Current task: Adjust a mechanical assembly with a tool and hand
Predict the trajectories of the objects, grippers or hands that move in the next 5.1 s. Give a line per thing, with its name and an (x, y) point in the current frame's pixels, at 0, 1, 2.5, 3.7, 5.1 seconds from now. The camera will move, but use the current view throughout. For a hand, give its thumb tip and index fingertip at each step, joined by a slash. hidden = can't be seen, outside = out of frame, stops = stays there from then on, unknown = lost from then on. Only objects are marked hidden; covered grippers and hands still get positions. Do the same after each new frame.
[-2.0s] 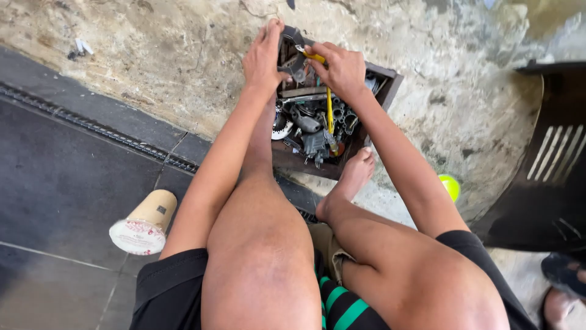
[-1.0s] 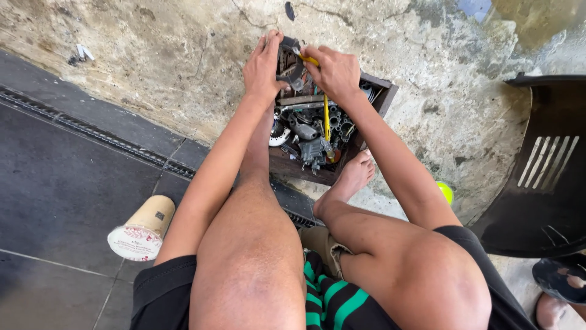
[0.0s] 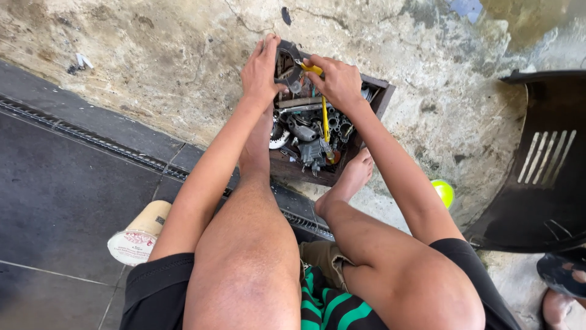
left hand: (291, 89)/(278, 40) (292, 87)/(277, 40) (287, 89)/(275, 40) (288, 89)/(273, 32) (227, 65)/(227, 74)
right hand: (303, 70)/(307, 68) (311, 73)/(313, 68) (307, 76)/(310, 70) (303, 67)/(311, 65) (288, 72)/(305, 58)

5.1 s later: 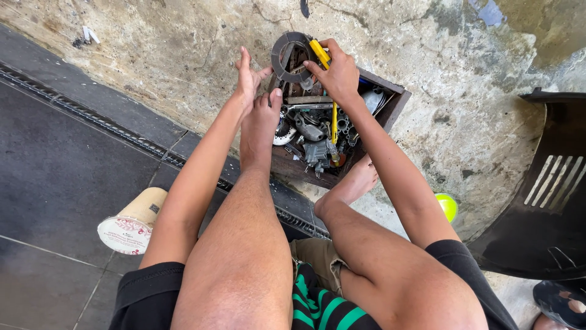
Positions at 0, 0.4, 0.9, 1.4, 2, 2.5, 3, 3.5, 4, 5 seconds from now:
yellow utility knife: (321, 54) (321, 53) (321, 54) (321, 53) (332, 66) (327, 69) (324, 68) stops
left hand: (241, 48)/(240, 58) (238, 52)/(248, 60) (241, 58)/(252, 67) (242, 57)/(231, 72) (314, 79)/(286, 21) (307, 74)/(292, 20) (308, 73)/(286, 20) (307, 73)/(288, 20) (310, 74)/(289, 22) (308, 66)/(290, 16)
right hand: (303, 61)/(321, 49) (302, 61)/(321, 48) (303, 62)/(320, 49) (303, 62)/(320, 50) (327, 72)/(333, 62) (321, 70)/(324, 66) (320, 65)/(322, 67) stops

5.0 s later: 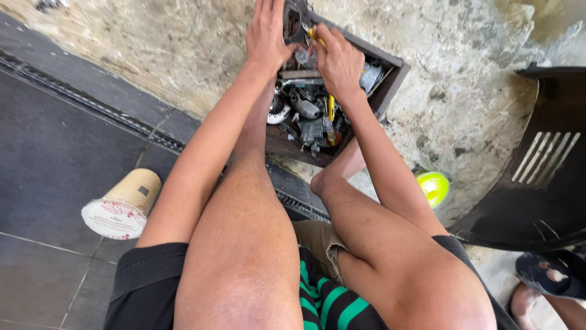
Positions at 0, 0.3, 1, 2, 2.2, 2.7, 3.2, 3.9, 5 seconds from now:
yellow utility knife: (319, 39) (319, 38) (316, 40) (319, 33) (319, 28) (318, 33) (319, 33) (318, 29) (319, 25)
left hand: (302, 43)/outside (303, 47)/outside (304, 50)/outside (300, 48)/outside (302, 50)/outside (302, 53)/outside (305, 54)/outside (305, 54)/outside (306, 55)/(282, 0)
right hand: (315, 37)/(318, 39) (315, 32)/(318, 37) (314, 37)/(320, 41) (313, 30)/(318, 33) (312, 24)/(317, 29) (310, 29)/(320, 33) (309, 29)/(318, 36) (308, 24)/(319, 30) (311, 20)/(313, 25)

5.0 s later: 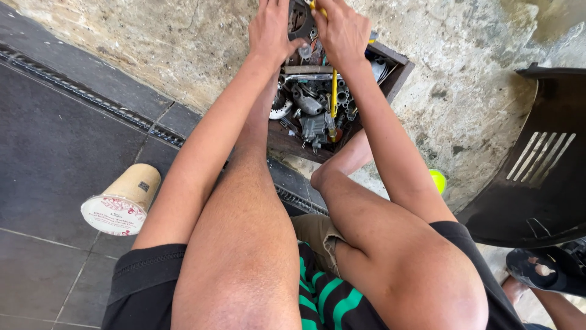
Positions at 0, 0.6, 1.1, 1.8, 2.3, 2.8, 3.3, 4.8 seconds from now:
yellow utility knife: (323, 12) (324, 9) (328, 21) (328, 28) (326, 24) (321, 31) (322, 23) (329, 24)
right hand: (315, 7)/(318, 12) (318, 4)/(321, 4) (317, 14)/(327, 21) (319, 22)/(329, 29) (318, 19)/(326, 25) (315, 28)/(327, 34) (314, 19)/(323, 22) (318, 17)/(328, 25)

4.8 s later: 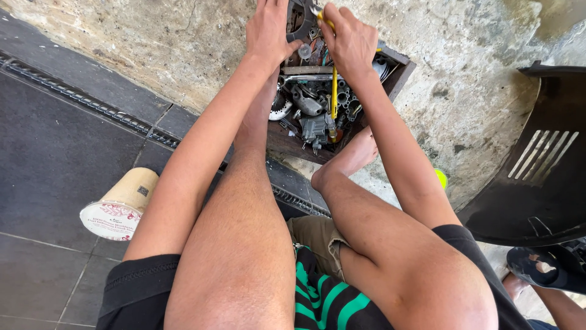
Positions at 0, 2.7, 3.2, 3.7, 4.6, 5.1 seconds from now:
yellow utility knife: (329, 23) (326, 32) (335, 24) (326, 20) (338, 19) (345, 18)
dark flat ring plate: (295, 17) hidden hidden (296, 18) (293, 22) (301, 32)
right hand: (317, 16)/(328, 24) (319, 30)/(321, 26) (329, 27)/(334, 18) (319, 18)/(322, 16) unknown

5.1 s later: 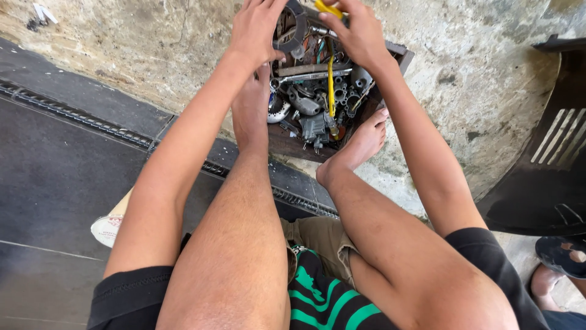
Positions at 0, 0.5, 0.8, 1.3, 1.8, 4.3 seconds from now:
yellow utility knife: (331, 9) (331, 42) (328, 51) (319, 50) (312, 37) hidden
right hand: (321, 19)/(323, 10) (322, 47)/(328, 42) (320, 54)/(325, 49) (312, 50)/(316, 47) (305, 37)/(310, 33) (318, 14)/(322, 16)

